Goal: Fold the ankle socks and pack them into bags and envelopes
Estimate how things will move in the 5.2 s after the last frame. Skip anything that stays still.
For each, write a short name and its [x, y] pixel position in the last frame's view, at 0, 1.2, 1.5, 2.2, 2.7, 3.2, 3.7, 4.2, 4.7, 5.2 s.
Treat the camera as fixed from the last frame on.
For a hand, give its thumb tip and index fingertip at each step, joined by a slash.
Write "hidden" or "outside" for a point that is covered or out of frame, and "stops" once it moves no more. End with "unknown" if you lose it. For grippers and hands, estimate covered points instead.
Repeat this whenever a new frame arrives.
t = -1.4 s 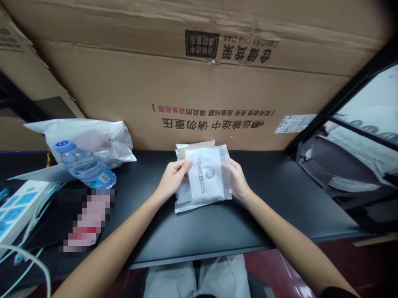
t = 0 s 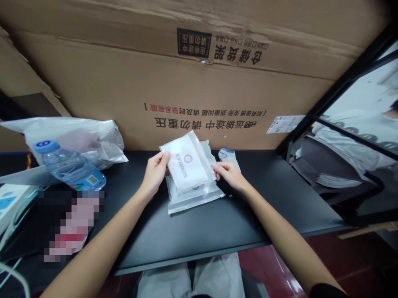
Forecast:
frosted ROCKBROS zip bag: [188, 162] [196, 164] [202, 164] [147, 163] [145, 172] [147, 171] [143, 170] stops
frosted ROCKBROS zip bag: [195, 196] [195, 196] [195, 196] [195, 196] [185, 191] [184, 190] [172, 206] [186, 199] [192, 191] [191, 218]
left hand: [173, 152]/[173, 160] [199, 185]/[205, 188] [200, 188]/[204, 191] [159, 181]/[161, 179] [159, 165]/[153, 158] [162, 166]/[157, 157] [174, 160]/[179, 164] [193, 179]/[193, 167] [183, 163]/[183, 165] [193, 175]/[190, 182]
right hand: [213, 164]/[213, 175] [213, 160]/[217, 173] [228, 148]/[226, 159] [204, 173]/[201, 176] [196, 190]/[192, 179] [202, 201]/[190, 178] [204, 191]/[193, 192] [211, 170]/[206, 159] [201, 172]/[201, 179] [193, 183]/[195, 191]

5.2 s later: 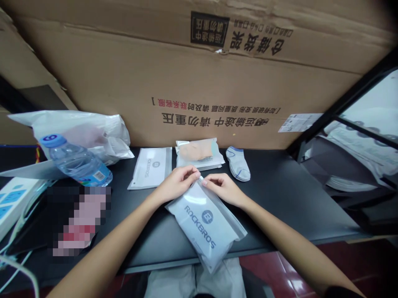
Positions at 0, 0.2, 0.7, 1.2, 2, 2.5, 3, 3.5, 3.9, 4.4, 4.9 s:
frosted ROCKBROS zip bag: [205, 223] [207, 228] [171, 185] [192, 205] [203, 179] [207, 175] [162, 157] [154, 165] [154, 167] [152, 166] [156, 164]
blue ankle socks: hidden hidden hidden hidden hidden hidden [265, 146] [255, 161] [254, 156] [257, 165] [257, 165]
left hand: [201, 174]/[198, 181] [204, 176]/[201, 183] [164, 149]/[163, 155] [189, 160]/[188, 165] [194, 162]/[192, 161] [193, 164]/[190, 163] [149, 141]/[148, 141] [149, 157]/[148, 154] [169, 163]/[166, 153] [169, 162]/[165, 152] [170, 185]/[166, 177]
right hand: [202, 183]/[203, 190] [201, 181]/[204, 188] [201, 190]/[205, 196] [199, 195]/[189, 184] [213, 172]/[205, 165] [208, 178]/[205, 161] [270, 139]/[263, 138] [254, 154]/[262, 146] [240, 158]/[240, 154] [229, 162]/[226, 155] [211, 172]/[205, 163]

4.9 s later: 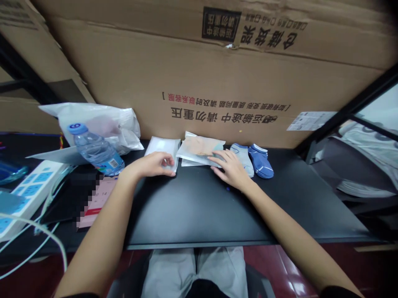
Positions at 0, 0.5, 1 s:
left hand: [175, 175]/[172, 168] [168, 171]/[168, 171] [160, 172]/[165, 170]
right hand: [215, 165]/[209, 157] [202, 165]/[197, 163] [167, 164]/[165, 164]

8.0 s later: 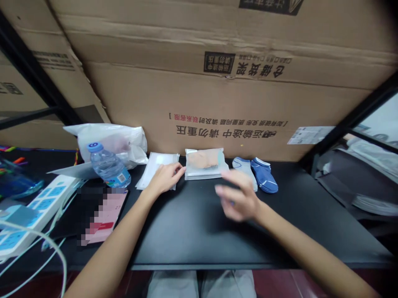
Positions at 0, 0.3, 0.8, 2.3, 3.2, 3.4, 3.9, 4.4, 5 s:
frosted zip bag with small label: [205, 161] [205, 162] hidden [202, 203] [199, 199] [203, 206] [213, 184] stops
yellow socks with green cuffs: [203, 159] [204, 159] hidden [200, 204] [196, 201] [201, 209] [212, 190] stops
left hand: [185, 168]/[182, 174] [189, 172]/[184, 178] [192, 171]/[193, 181] [197, 172]/[191, 180] [193, 166]/[191, 172] [200, 170]/[197, 177] [200, 170]/[200, 169] [206, 182]/[203, 170] [202, 174]/[204, 174]
right hand: [216, 187]/[210, 179] [226, 171]/[224, 163] unknown

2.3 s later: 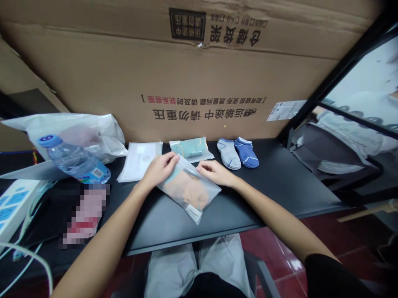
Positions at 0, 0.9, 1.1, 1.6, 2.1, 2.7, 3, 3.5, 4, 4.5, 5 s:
frosted zip bag with small label: [189, 187] [185, 184] [190, 189] [198, 168] [195, 171] [196, 170] [195, 171] [196, 170] [196, 171] [185, 157] [182, 158]
yellow socks with green cuffs: [187, 188] [183, 186] [188, 192] [197, 173] [197, 175] [197, 175] [196, 175] [198, 174] [200, 173] [214, 141] [234, 137]
left hand: [180, 158]/[176, 167] [175, 152]/[175, 159] [183, 155]/[181, 163] [182, 156]/[184, 155] [189, 167]/[187, 156] [185, 158]/[188, 159] [185, 159]/[187, 160] [187, 159]/[188, 158] [186, 159]/[188, 159] [173, 148]/[172, 156] [171, 147]/[171, 152]
right hand: [196, 169]/[202, 176] [197, 174]/[190, 170] [192, 180]/[185, 174] [205, 157]/[199, 158] [197, 164]/[198, 154] [198, 169]/[197, 156] [197, 167]/[197, 153] [201, 163]/[198, 161] [199, 167]/[197, 157] [223, 139]/[222, 134] [244, 139]/[247, 135]

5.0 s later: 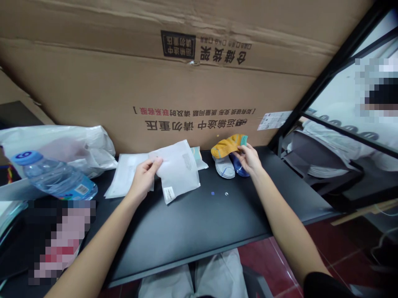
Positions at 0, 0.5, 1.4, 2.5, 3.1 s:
frosted zip bag with small label: [176, 170] [161, 170] [139, 171] [141, 168] [140, 165]
right hand: [237, 149]/[240, 144] [231, 150]/[232, 141] [203, 173]/[197, 166] [171, 187]/[162, 177] [165, 165]/[164, 164]

